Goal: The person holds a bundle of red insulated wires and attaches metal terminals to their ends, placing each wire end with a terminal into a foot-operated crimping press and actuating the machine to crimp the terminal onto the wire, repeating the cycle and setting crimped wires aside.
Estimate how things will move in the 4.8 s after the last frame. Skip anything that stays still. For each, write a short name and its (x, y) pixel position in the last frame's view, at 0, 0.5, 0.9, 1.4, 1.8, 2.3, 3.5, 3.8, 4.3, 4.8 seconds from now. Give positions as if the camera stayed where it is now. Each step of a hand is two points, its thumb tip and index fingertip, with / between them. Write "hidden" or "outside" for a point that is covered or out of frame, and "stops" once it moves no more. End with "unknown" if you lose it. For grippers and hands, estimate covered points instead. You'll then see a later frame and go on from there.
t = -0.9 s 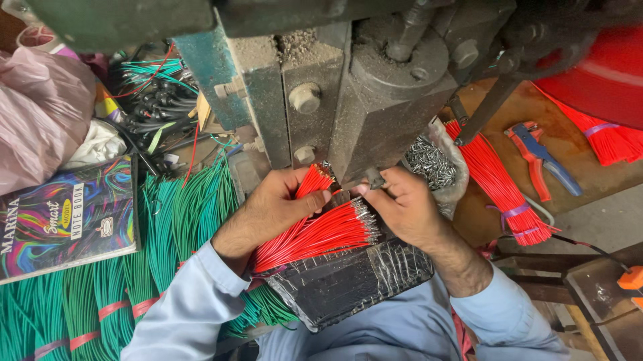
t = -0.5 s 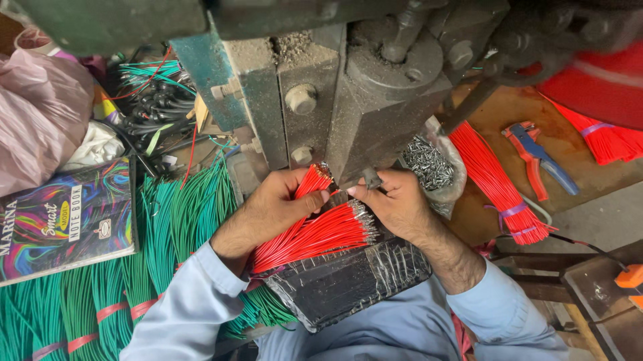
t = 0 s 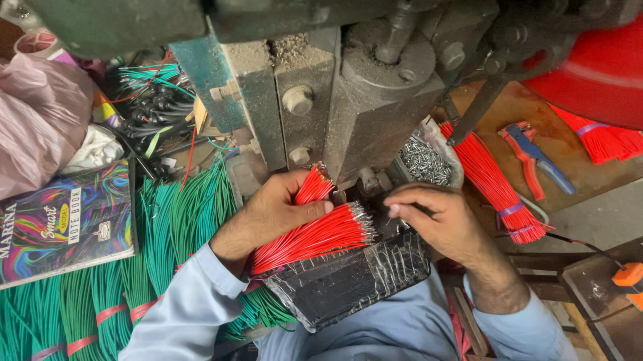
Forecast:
small metal terminal: hidden (389, 208) (349, 191) hidden hidden hidden hidden hidden hidden hidden
right hand: (395, 212)/(387, 204) (395, 212)/(393, 206) (368, 189)/(363, 185) (356, 190)/(355, 189) (376, 208)/(371, 200) (385, 213)/(385, 207) (366, 206)/(357, 199) (393, 226)/(389, 220) (356, 192)/(358, 194) (354, 191)/(356, 192)

